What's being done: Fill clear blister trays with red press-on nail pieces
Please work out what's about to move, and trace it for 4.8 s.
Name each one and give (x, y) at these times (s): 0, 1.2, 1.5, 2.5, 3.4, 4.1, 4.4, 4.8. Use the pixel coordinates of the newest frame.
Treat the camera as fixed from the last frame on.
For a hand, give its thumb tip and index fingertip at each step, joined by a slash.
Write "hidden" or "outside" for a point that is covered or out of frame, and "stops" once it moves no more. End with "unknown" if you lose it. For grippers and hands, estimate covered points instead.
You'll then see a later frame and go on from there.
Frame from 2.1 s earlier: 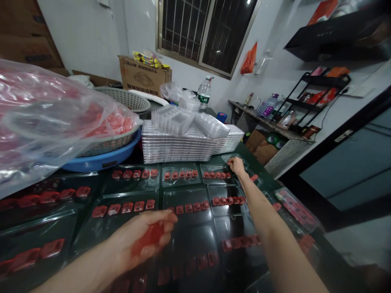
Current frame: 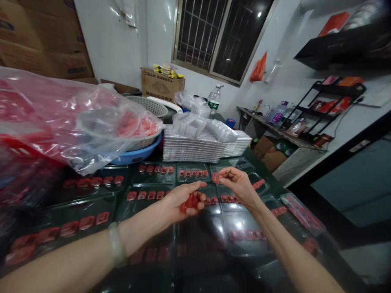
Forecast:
handful of red press-on nails: (191, 202) (155, 232) (135, 243) (180, 217) (184, 209) (184, 204) (186, 200) (187, 203)
red press-on nail piece: (215, 177) (210, 182) (206, 188) (195, 204) (239, 166) (237, 168) (237, 169) (238, 172)
left hand: (202, 184)/(207, 185) (174, 206)/(176, 212) (158, 211)/(160, 219) (196, 196)/(199, 201) (198, 192)/(200, 197) (195, 191)/(198, 191) (193, 189)/(198, 186) (195, 192)/(197, 184)

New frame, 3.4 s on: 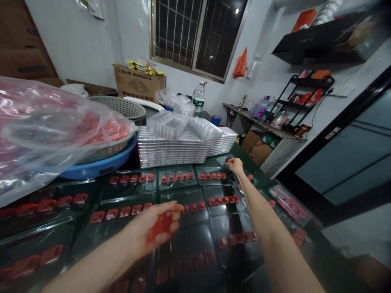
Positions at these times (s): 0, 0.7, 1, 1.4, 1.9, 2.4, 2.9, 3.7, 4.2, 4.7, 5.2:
handful of red press-on nails: (160, 227) (162, 219) (163, 215) (163, 220) (145, 256) (153, 262) (148, 277) outside (152, 283) (156, 292) outside
red press-on nail piece: hidden hidden hidden (172, 216) (172, 227) (168, 245) (172, 247) (164, 282) (190, 270) (201, 258) (207, 271)
left hand: (177, 202)/(181, 207) (174, 202)/(179, 201) (171, 200)/(177, 196) (172, 204)/(174, 195) (171, 222)/(172, 220) (169, 241)/(177, 235) (173, 242)/(179, 241) (177, 264)/(173, 259) (189, 260)/(191, 269) (194, 239)/(194, 251) (190, 267)/(200, 258)
right hand: (226, 162)/(228, 161) (223, 165)/(225, 161) (210, 172)/(211, 166) (179, 210)/(182, 211) (182, 222)/(183, 222) (180, 241)/(182, 244) (183, 239)/(183, 245) (177, 282)/(174, 253) (201, 262)/(200, 254) (207, 250)/(207, 241) (214, 266)/(217, 240)

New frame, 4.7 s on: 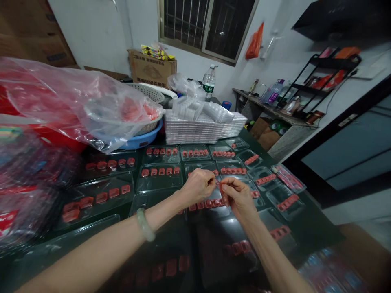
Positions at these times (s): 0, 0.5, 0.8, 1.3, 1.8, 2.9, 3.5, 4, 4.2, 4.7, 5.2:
handful of red press-on nails: (197, 198) (201, 200) (200, 205) (203, 189) (206, 185) (185, 184) (194, 178) (210, 184) (215, 192) (214, 198) (214, 195)
red press-on nail piece: (221, 186) (226, 185) (223, 188) (218, 186) (220, 181) (237, 144) stops
red press-on nail piece: hidden hidden hidden hidden hidden hidden hidden hidden hidden (224, 190) (226, 180)
left hand: (214, 182)/(214, 188) (216, 185)/(220, 186) (219, 188)/(221, 188) (216, 188)/(221, 185) (221, 186)/(221, 184) (193, 170)/(197, 176) (198, 164)/(204, 168) (211, 168)/(218, 170) (218, 174)/(224, 179) (220, 178)/(227, 186) (226, 179)/(225, 182)
right hand: (223, 186)/(223, 183) (228, 191)/(231, 179) (224, 195)/(225, 186) (223, 186)/(222, 192) (224, 182)/(219, 179) (235, 142)/(236, 142) (235, 141)/(237, 141) (226, 190)/(221, 180) (225, 192)/(222, 179) (231, 192)/(226, 187) (233, 181)/(226, 183)

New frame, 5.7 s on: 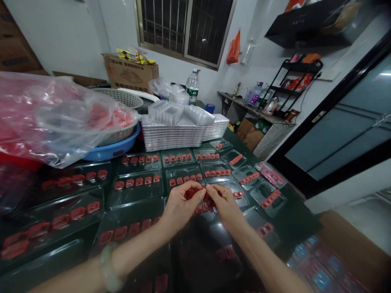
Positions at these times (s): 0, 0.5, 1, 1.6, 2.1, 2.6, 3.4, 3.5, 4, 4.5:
handful of red press-on nails: (190, 194) (191, 195) (199, 168) (197, 163) (196, 159) (241, 156) (218, 141) (219, 142) (230, 146) (235, 136)
red press-on nail piece: (206, 187) (209, 188) (221, 152) (222, 144) stops
red press-on nail piece: hidden hidden hidden hidden hidden hidden (226, 138) (226, 139) (234, 142) (242, 136)
left hand: (207, 191)/(207, 192) (209, 190)/(213, 192) (205, 152)/(207, 159) unknown
right hand: (210, 187)/(205, 198) (213, 188)/(210, 187) (222, 149)/(220, 152) (222, 141)/(223, 143) (220, 142)/(221, 141) (246, 145)/(240, 140) (229, 141)/(225, 139) (227, 143)/(223, 140) (236, 143)/(235, 142) (245, 138)/(244, 139)

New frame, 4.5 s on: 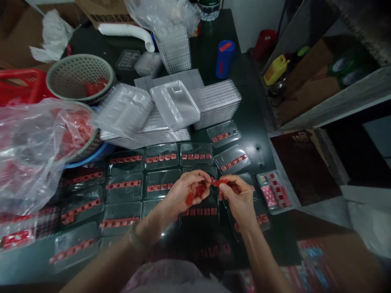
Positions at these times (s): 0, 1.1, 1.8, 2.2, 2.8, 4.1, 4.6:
handful of red press-on nails: (195, 193) (173, 221) (172, 251) (173, 267) (177, 225) (187, 184) (187, 177)
red press-on nail piece: (216, 183) (205, 210) (196, 239) (192, 242) (198, 218) (228, 134) (229, 134)
left hand: (204, 178)/(209, 181) (192, 218)/(199, 213) (190, 248)/(191, 246) (183, 253)/(186, 250) (193, 223)/(192, 215) (193, 170)/(196, 169) (189, 171)/(194, 165)
right hand: (221, 185)/(222, 182) (205, 215)/(208, 195) (199, 250)/(198, 238) (198, 251)/(200, 251) (198, 228)/(198, 220) (230, 133)/(227, 134) (209, 161)/(206, 157)

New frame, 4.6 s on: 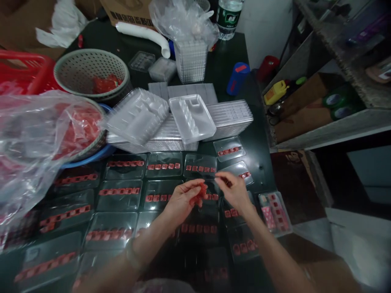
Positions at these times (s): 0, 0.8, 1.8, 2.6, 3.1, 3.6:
handful of red press-on nails: (199, 194) (203, 213) (206, 213) (196, 198) (194, 197) (163, 238)
red press-on nail piece: hidden (212, 200) (216, 203) (246, 148) (237, 148) (239, 151)
left hand: (202, 188)/(205, 182) (213, 205)/(216, 203) (220, 204)/(219, 207) (202, 189)/(206, 190) (199, 187)/(202, 188) (163, 225)/(168, 226)
right hand: (220, 178)/(217, 173) (214, 205)/(212, 208) (222, 208)/(217, 200) (246, 147)/(245, 146) (242, 148)/(238, 148) (245, 152)/(247, 143)

